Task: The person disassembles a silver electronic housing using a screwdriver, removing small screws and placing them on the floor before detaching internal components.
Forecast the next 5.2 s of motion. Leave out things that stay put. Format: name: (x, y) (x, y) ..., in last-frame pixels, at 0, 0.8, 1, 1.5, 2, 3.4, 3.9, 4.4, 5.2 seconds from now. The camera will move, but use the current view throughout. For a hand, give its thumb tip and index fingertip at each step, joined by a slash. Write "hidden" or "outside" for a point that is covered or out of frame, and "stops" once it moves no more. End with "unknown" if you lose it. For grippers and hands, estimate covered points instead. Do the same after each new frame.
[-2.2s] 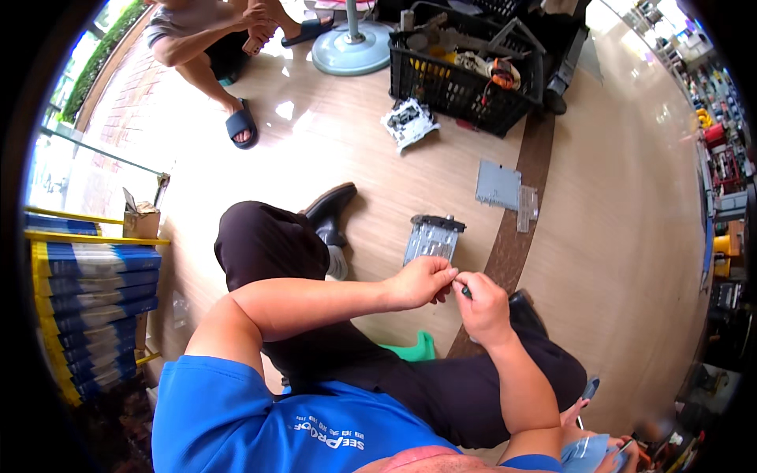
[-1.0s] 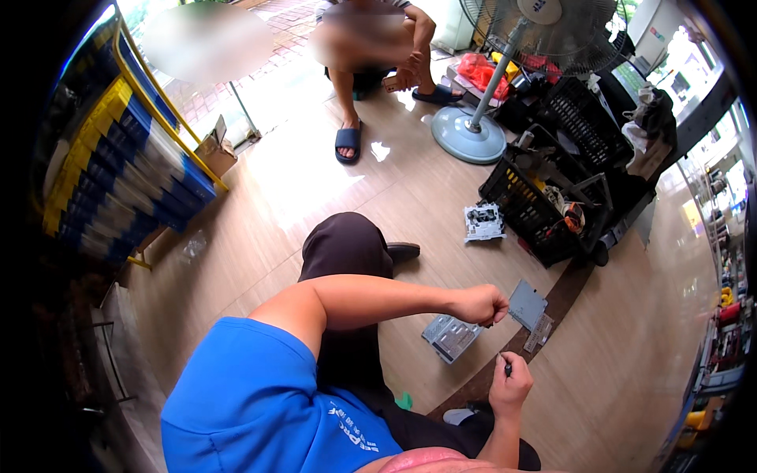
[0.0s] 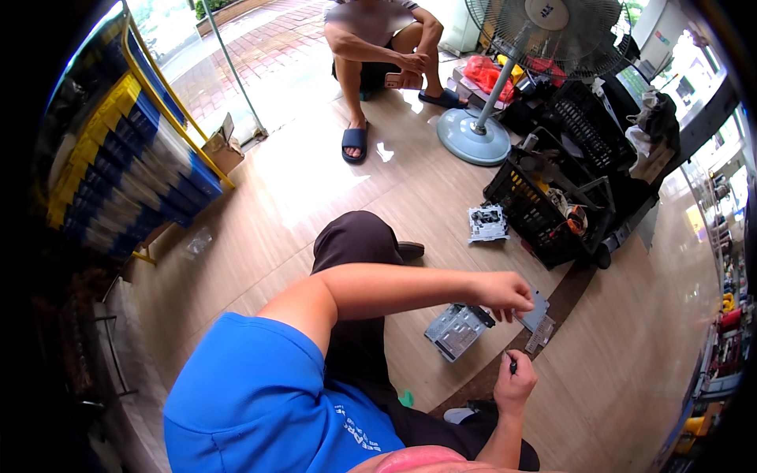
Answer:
small green and black screwdriver: (512, 365) (502, 361) (502, 362) (499, 362) (497, 362) (500, 364) (495, 366) (493, 365) (507, 366)
left hand: (543, 305)/(539, 310) (502, 327)/(498, 331) (502, 328)/(498, 331) (499, 331)/(496, 334) (496, 333)/(493, 335) (477, 341)/(479, 330) (464, 358)/(471, 344) (462, 360)/(469, 346) (425, 127)/(434, 120)
right hand: (507, 356)/(510, 354) (495, 353)/(498, 352) (496, 353)/(499, 351) (494, 353)/(498, 352) (492, 353)/(495, 351) (494, 356)/(497, 354) (490, 355)/(493, 353) (487, 356)/(490, 353) (502, 353)/(504, 352)

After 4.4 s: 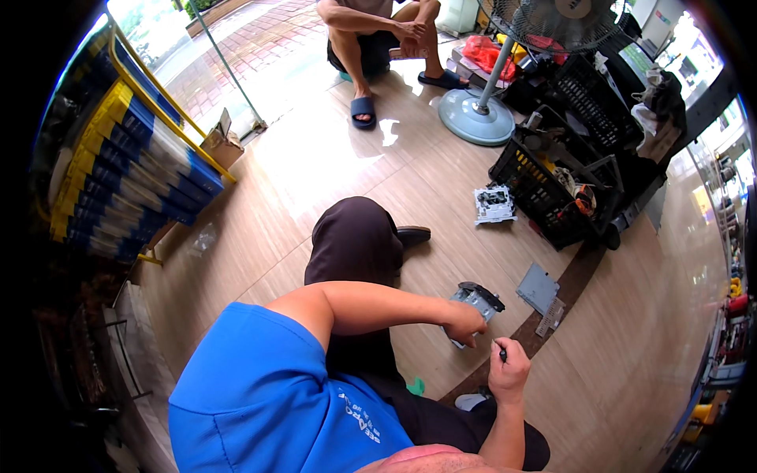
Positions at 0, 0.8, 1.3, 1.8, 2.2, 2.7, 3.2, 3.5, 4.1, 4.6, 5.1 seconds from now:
small green and black screwdriver: (503, 354) (517, 355) (511, 353) (505, 356) (510, 352) (510, 349) (518, 352) (531, 356) (530, 354) (534, 357) (528, 356)
left hand: (471, 348)/(479, 333) (424, 109)/(432, 102) (491, 269)/(490, 270) (499, 304)/(497, 308) (509, 328)/(507, 336) (507, 330)/(504, 336) (520, 249)/(538, 249) (576, 108)/(602, 119) (736, 152)/(746, 190) (539, 297)/(539, 296) (541, 207)/(557, 222)
right hand: (497, 345)/(499, 342) (511, 341)/(514, 340) (506, 342)/(509, 341) (499, 347)/(503, 345) (503, 343)/(507, 339) (504, 342)/(509, 339) (514, 343)/(518, 340) (526, 346)/(529, 344) (525, 344)/(529, 341) (529, 347)/(533, 346) (523, 344)/(526, 342)

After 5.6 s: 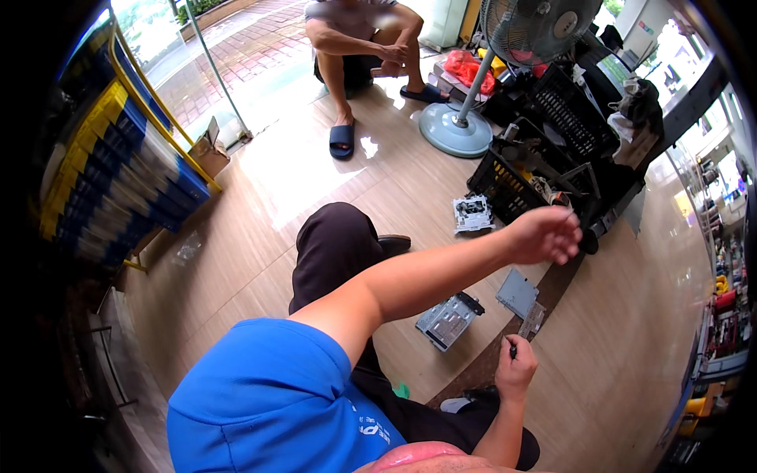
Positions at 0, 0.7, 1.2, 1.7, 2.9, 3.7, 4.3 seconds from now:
small green and black screwdriver: (512, 350) (500, 350) (503, 347) (495, 344) (491, 346) (518, 350) (505, 351)
left hand: (564, 208)/(572, 223) (493, 309)/(490, 314) (503, 324)/(500, 331) (490, 330)/(483, 333) (493, 324)/(488, 336) (640, 175)/(637, 171) (481, 316)/(486, 303)
right hand: (507, 341)/(510, 339) (494, 341)/(497, 339) (497, 339)/(501, 336) (491, 338)/(495, 333) (490, 340)/(494, 335) (512, 338)/(516, 335) (501, 340)/(505, 337)

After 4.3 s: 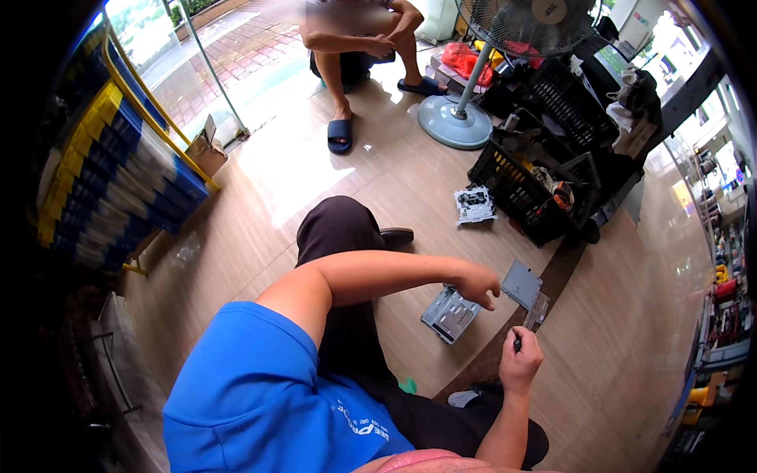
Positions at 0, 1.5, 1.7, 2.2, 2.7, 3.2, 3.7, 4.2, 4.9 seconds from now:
small green and black screwdriver: (517, 344) (520, 349) (518, 350) (519, 348) (527, 347) (515, 338) (500, 344) stops
left hand: (492, 309)/(496, 297) (475, 326)/(478, 313) (482, 315)/(486, 306) (566, 299)/(577, 238) (395, 15)/outside (489, 285)/(491, 282) (500, 323)/(497, 328) (494, 329)/(486, 333) (488, 327)/(482, 332)
right hand: (513, 333)/(517, 330) (516, 338)/(519, 336) (513, 338)/(517, 336) (516, 341)/(519, 336) (523, 337)/(524, 335) (508, 329)/(511, 327) (496, 335)/(499, 332) stops

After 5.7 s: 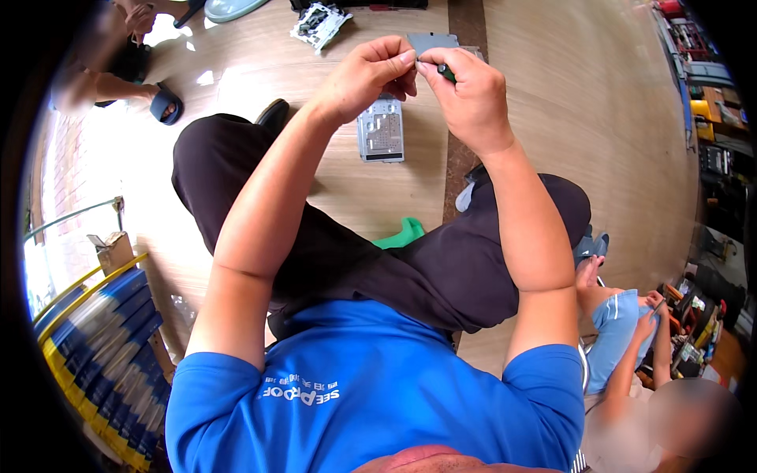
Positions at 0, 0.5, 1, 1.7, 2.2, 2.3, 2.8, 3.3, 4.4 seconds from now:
small green and black screwdriver: (445, 72) (468, 70) (432, 123) (411, 115) (403, 113) (403, 112) (413, 110) (443, 117) (411, 121)
left hand: (413, 55)/(414, 70) (431, 47)/(430, 64) (329, 100)/(334, 104) (389, 123)/(391, 116) stops
right hand: (427, 71)/(428, 62) (439, 64)/(443, 58) (420, 115)/(422, 113) (402, 119)/(405, 121) (396, 118)/(403, 115) (397, 118)/(405, 115) (399, 114)/(413, 115) (433, 109)/(434, 115) (404, 119)/(411, 113)

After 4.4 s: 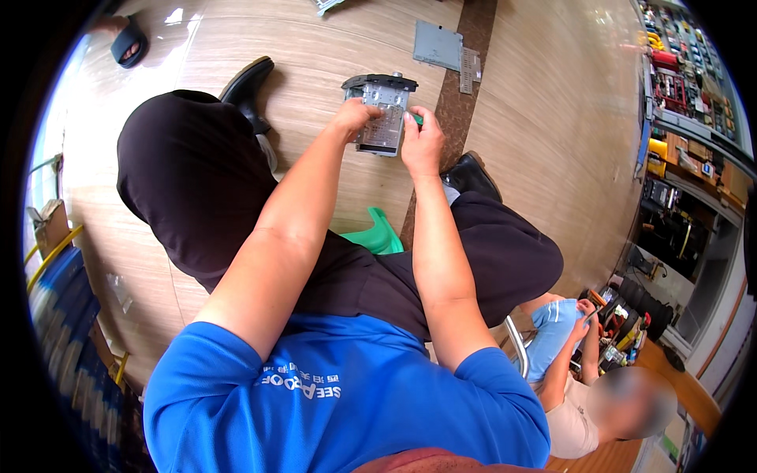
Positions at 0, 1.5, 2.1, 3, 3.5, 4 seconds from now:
small green and black screwdriver: (416, 118) (408, 107) (407, 102) hidden hidden hidden
right hand: (410, 114)/(417, 110) (400, 106)/(408, 101) (403, 106)/(408, 92) (403, 105)/(409, 95) (401, 102)/(407, 90) (401, 106)/(405, 91)

